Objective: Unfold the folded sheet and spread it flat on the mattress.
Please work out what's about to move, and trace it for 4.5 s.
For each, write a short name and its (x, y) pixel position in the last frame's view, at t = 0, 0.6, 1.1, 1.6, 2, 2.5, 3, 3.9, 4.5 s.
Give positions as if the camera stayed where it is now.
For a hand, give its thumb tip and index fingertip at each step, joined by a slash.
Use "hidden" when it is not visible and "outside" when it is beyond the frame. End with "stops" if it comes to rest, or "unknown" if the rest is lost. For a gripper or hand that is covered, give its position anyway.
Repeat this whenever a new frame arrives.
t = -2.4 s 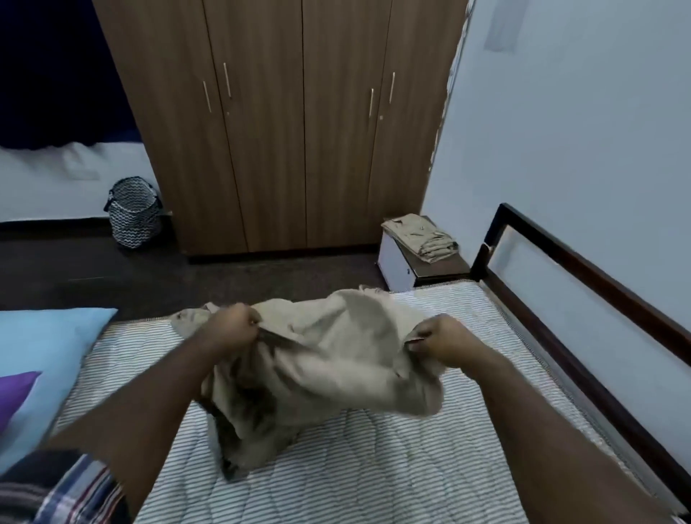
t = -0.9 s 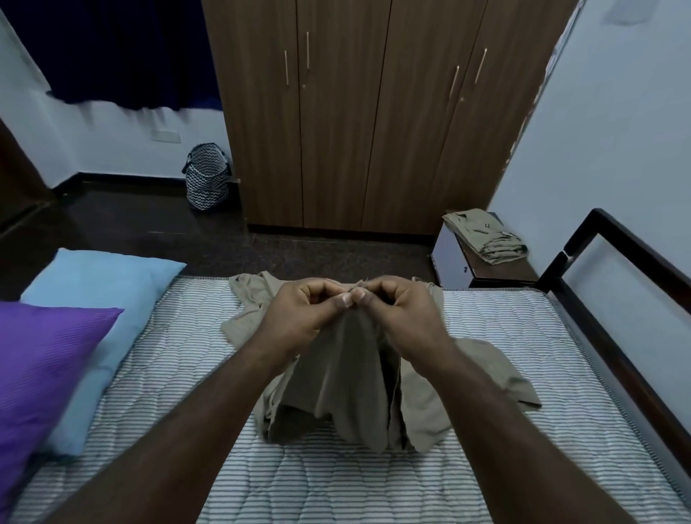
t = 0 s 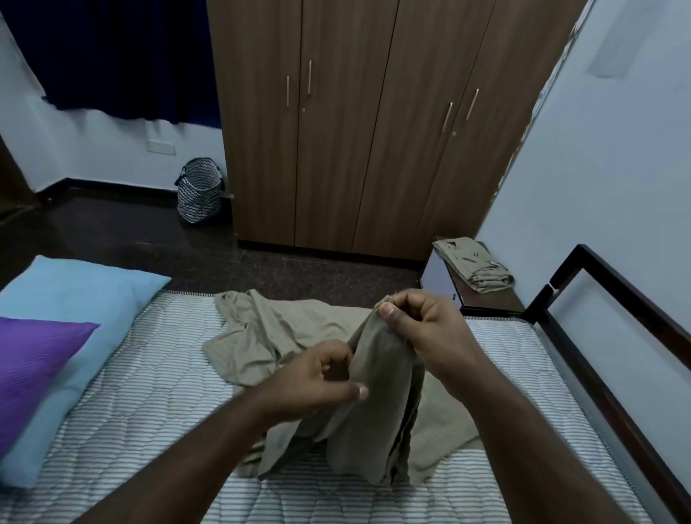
khaki bed sheet: (362, 400) (354, 394) (375, 398) (408, 392) (404, 382) (387, 379) (403, 389) (363, 396) (368, 410)
left hand: (366, 390)/(349, 380) (321, 464)/(317, 447) (313, 429)/(311, 429) (313, 394)/(309, 403) (306, 321)/(315, 311) (295, 316)/(294, 326) (337, 331)/(333, 338) (333, 376)/(333, 366) (373, 361)/(381, 350)
right hand: (383, 306)/(377, 313) (419, 284)/(414, 294) (475, 266)/(467, 274) (608, 237)/(596, 248) (580, 268)/(571, 275) (503, 301)/(500, 316) (540, 306)/(534, 311) (385, 335)/(397, 352) (389, 341)/(398, 358)

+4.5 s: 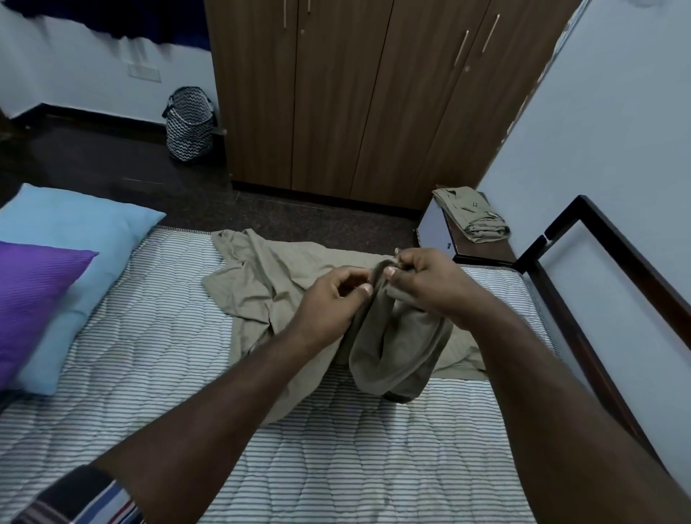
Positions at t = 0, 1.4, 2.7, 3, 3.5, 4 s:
khaki bed sheet: (362, 330) (360, 310) (360, 311) (377, 309) (339, 307) (349, 313)
left hand: (368, 287)/(376, 278) (358, 326)/(368, 315) (366, 351)/(375, 344) (373, 300)/(369, 290) (408, 312)/(407, 294) (399, 339)/(393, 336)
right hand: (385, 269)/(393, 284) (394, 263)/(388, 270) (463, 237)/(454, 239) (459, 252)/(454, 253) (457, 255)/(450, 258) (458, 259)/(450, 260)

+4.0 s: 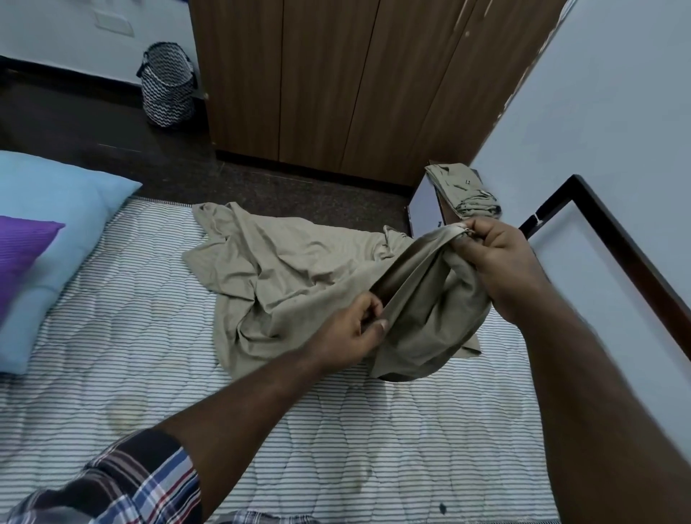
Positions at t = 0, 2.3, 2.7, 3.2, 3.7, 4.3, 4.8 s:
khaki bed sheet: (335, 294) (394, 247) (406, 298) (393, 320) (394, 335) (348, 348) (331, 346)
left hand: (386, 321)/(380, 318) (305, 44)/(307, 72) (304, 219)/(290, 227) (227, 225)/(236, 236) (298, 231)/(287, 240) (339, 279)/(358, 280) (315, 279)/(313, 292)
right hand: (451, 239)/(442, 240) (599, 176)/(586, 178) (622, 197)/(608, 190) (566, 244)/(555, 233) (526, 282)/(525, 287) (347, 304)/(344, 297) (353, 289)/(346, 290)

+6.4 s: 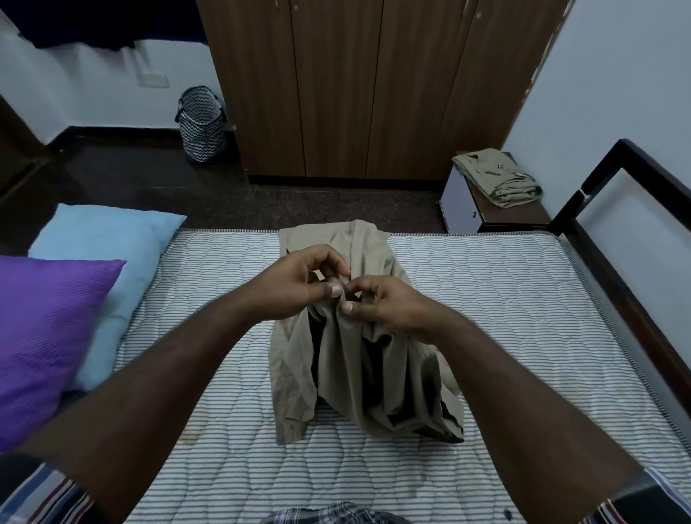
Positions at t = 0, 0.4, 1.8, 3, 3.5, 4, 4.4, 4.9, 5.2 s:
khaki bed sheet: (351, 351) (357, 341) (392, 292) (268, 338) (315, 345) (336, 350) (300, 364) (279, 361) (272, 366)
left hand: (340, 288)/(346, 275) (348, 295)/(351, 280) (268, 202)/(267, 211) (123, 234)/(108, 237) (174, 273)/(166, 273) (210, 280)/(205, 277) (271, 272)/(269, 277) (247, 267)/(244, 274) (249, 266)/(249, 271)
right hand: (342, 303)/(338, 296) (369, 256)/(369, 264) (543, 166)/(536, 183) (454, 183)/(451, 189) (489, 219)/(486, 224) (496, 239)/(498, 241) (308, 279)/(308, 276) (285, 312)/(286, 321) (267, 340)/(277, 351)

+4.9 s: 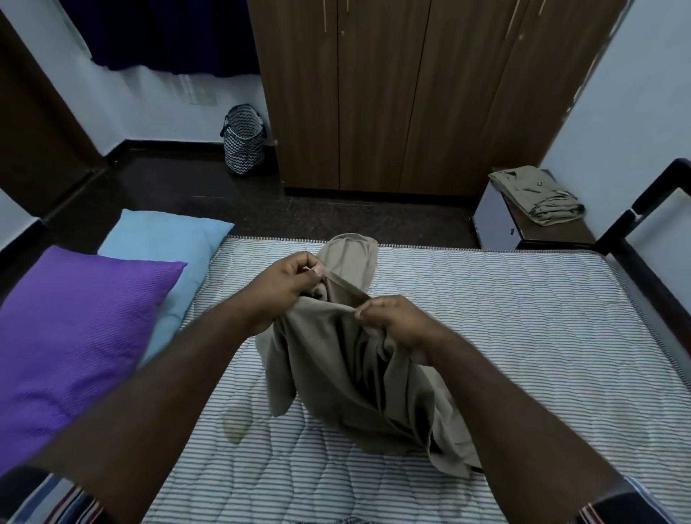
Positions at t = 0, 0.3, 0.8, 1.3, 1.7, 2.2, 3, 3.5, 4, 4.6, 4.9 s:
khaki bed sheet: (351, 362) (347, 366) (353, 360) (364, 385) (387, 387) (410, 393) (433, 393) (437, 395) (406, 380) (411, 354) (440, 368)
left hand: (325, 271)/(323, 277) (326, 270)/(327, 275) (309, 307)/(307, 288) (423, 344)/(428, 320) (428, 317)/(425, 323) (435, 339)/(437, 363) (457, 340)/(456, 342) (435, 379)/(443, 381) (509, 411)/(482, 387) (451, 370)/(452, 377) (424, 342)/(428, 341)
right hand: (354, 316)/(355, 324) (340, 341)/(348, 353) (400, 294)/(405, 294) (431, 289)/(430, 286) (459, 305)/(460, 297) (519, 259)/(524, 253) (559, 257)/(557, 251) (538, 257)/(542, 253) (513, 256)/(518, 254) (570, 240)/(578, 237) (594, 239)/(605, 235)

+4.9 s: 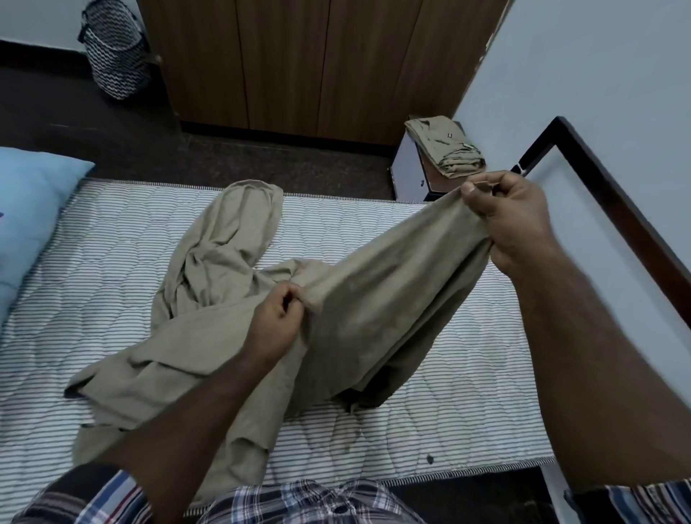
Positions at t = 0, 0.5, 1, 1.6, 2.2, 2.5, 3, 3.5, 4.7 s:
khaki bed sheet: (308, 330) (294, 325) (290, 331) (284, 331) (277, 333) (273, 337) (267, 340) (267, 341) (312, 222)
left hand: (298, 302)/(304, 300) (269, 284)/(253, 291) (260, 293)/(258, 296) (270, 314)/(275, 310) (260, 317)/(254, 325) (244, 309)/(241, 316) (228, 309)/(229, 315) (259, 343)/(216, 345) (222, 9)/(231, 4)
right hand: (461, 189)/(469, 184) (505, 183)/(510, 176) (500, 183)/(504, 179) (482, 178)/(486, 174) (470, 179)/(473, 174) (463, 178)/(467, 174) (458, 185)/(460, 182) (463, 186)/(465, 182) (579, 74)/(575, 80)

